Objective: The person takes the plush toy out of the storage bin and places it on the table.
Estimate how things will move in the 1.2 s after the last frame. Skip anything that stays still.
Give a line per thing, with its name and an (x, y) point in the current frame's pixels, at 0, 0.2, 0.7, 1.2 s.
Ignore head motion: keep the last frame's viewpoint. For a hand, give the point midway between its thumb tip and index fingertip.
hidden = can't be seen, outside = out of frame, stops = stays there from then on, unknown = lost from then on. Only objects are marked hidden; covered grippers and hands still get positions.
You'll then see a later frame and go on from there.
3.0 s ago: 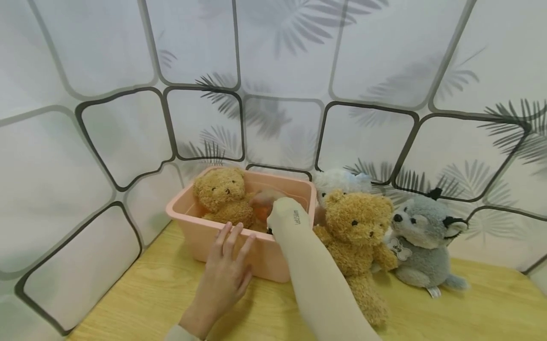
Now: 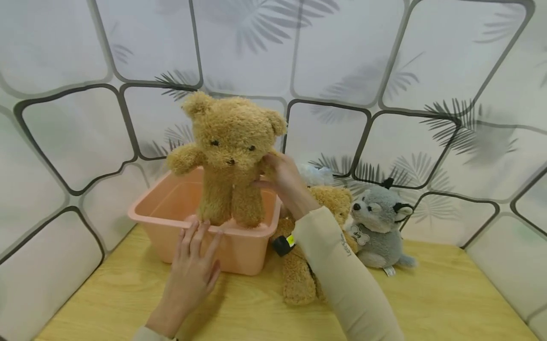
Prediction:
light brown teddy bear: (232, 161) (241, 160) (256, 164) (259, 182)
right hand: (257, 156) (271, 148) (288, 154) (284, 174)

